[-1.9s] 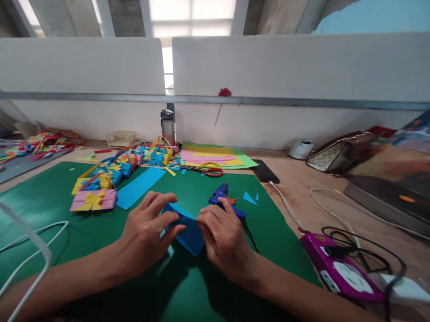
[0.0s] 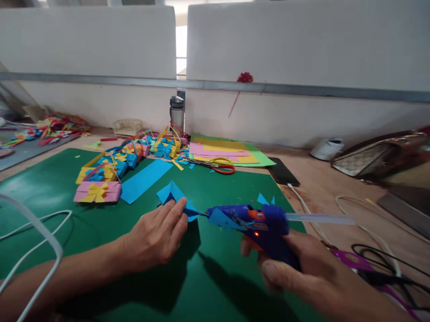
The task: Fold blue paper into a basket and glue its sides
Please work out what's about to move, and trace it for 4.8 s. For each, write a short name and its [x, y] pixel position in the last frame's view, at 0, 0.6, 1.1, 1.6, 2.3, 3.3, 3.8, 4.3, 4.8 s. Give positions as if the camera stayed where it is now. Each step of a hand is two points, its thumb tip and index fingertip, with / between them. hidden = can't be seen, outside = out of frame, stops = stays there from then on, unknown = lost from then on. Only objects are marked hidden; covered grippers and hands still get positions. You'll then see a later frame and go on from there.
folded blue paper basket: [177, 201] [180, 202] [180, 202] [181, 203] [181, 202] [185, 227] [191, 246] [193, 247] [193, 249]
blue hot glue gun: [259, 224] [253, 228] [254, 228] [253, 230] [250, 233] [230, 200] stops
left hand: [181, 226]/[187, 219] [182, 231]/[187, 222] [183, 231]/[187, 222] [183, 230]/[187, 222] [182, 229]/[187, 223] [180, 212]/[180, 217] [185, 221]/[183, 227] [190, 225]/[192, 228] [191, 232]/[194, 238]
right hand: [262, 263]/[246, 254] [254, 259]/[248, 259] [252, 257]/[255, 261] [249, 263]/[255, 267] [249, 266]/[252, 267] [237, 208]/[235, 195] [201, 221]/[199, 228] [201, 226]/[198, 235] [205, 232]/[196, 241]

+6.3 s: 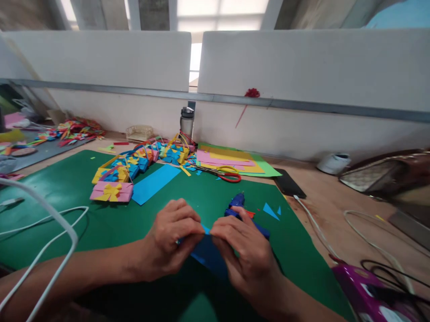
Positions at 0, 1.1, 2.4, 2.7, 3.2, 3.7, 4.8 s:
folded blue paper basket: [208, 250] [205, 250] [208, 252] [206, 235] [201, 228] [220, 254] [219, 229]
blue hot glue gun: [238, 207] [238, 207] [238, 207] [239, 210] [258, 204] stops
left hand: [200, 230]/[203, 238] [201, 234]/[203, 243] [201, 235]/[203, 243] [199, 237]/[203, 242] [194, 228]/[199, 232] [213, 238]/[216, 244] [221, 234]/[219, 242]
right hand: [216, 233]/[210, 241] [218, 238]/[211, 248] [230, 241]/[217, 243] [255, 221]/[251, 217] [251, 227]/[240, 224] [236, 240]/[220, 241] unknown

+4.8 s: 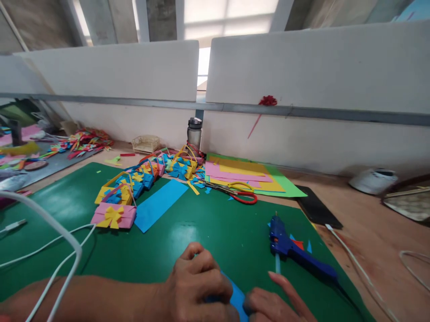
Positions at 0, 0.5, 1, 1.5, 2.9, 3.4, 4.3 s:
folded blue paper basket: [235, 300] [234, 303] [236, 308] [219, 292] [218, 299] [220, 298] [225, 303]
left hand: [239, 319]/[235, 317] outside/[234, 319] [226, 294]/[229, 308] [213, 280]/[217, 288] [212, 282]/[216, 292] [213, 278]/[222, 287] [215, 242]/[218, 234]

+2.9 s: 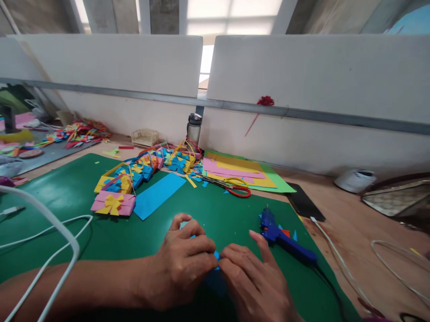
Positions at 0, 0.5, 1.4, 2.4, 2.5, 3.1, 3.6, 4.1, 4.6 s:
folded blue paper basket: [214, 272] [217, 270] [220, 276] [223, 256] [222, 250] [213, 262] [208, 270] [207, 275] [206, 283]
left hand: [209, 258]/[213, 266] [211, 254]/[218, 261] [213, 224]/[215, 220] [211, 219]/[197, 235] [210, 219]/[199, 229] [200, 235]/[198, 226] [196, 234]/[195, 228] [199, 248]/[192, 249] [191, 242]/[191, 246]
right hand: [234, 266]/[216, 262] [244, 266]/[225, 266] [241, 237]/[245, 251] [244, 229]/[242, 238] [239, 230]/[240, 239] [234, 243]/[239, 249] [234, 259]/[232, 259] [235, 261]/[232, 262] [293, 246]/[277, 232]

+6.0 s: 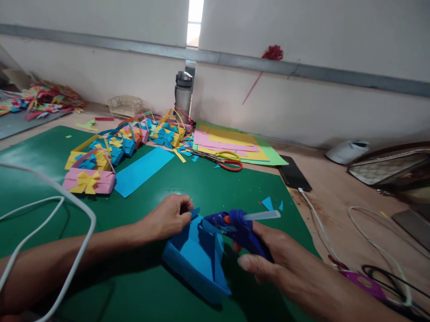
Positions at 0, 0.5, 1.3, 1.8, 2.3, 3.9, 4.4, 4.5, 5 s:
folded blue paper basket: [198, 257] [197, 260] [197, 262] [197, 261] [197, 261] [198, 266] [201, 272] [206, 268] [208, 253]
blue hot glue gun: [234, 225] [231, 222] [231, 223] [230, 222] [230, 223] hidden [289, 234] [292, 224] [276, 234]
left hand: [186, 215]/[190, 217] [188, 214]/[188, 222] [185, 216]/[185, 222] [184, 215]/[185, 221] [184, 215]/[184, 221] [181, 229]/[188, 228] [174, 250]/[185, 240] [174, 257]/[175, 253] [176, 261]/[183, 249]

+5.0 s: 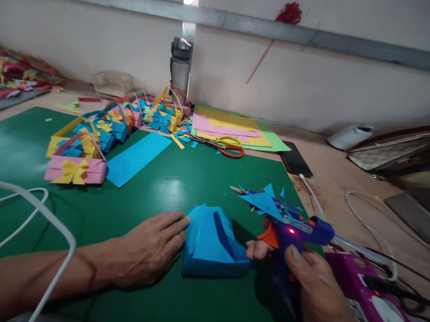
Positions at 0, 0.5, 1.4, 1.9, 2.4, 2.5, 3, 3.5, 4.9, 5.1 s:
blue hot glue gun: [294, 228] [300, 234] [305, 239] [304, 236] [304, 236] [304, 236] [306, 236] [305, 235] [340, 251] [320, 250]
left hand: [178, 250]/[185, 238] [168, 264]/[190, 238] [177, 254]/[197, 234] [180, 249]/[206, 225] [188, 246]/[209, 220] [189, 246]/[210, 221] [187, 246]/[206, 222] [198, 237]/[210, 210] [194, 234]/[200, 233] [193, 225]/[202, 223]
right hand: [281, 236]/[257, 248] [273, 242]/[256, 246] [287, 251]/[263, 253] [288, 253]/[262, 254] unknown

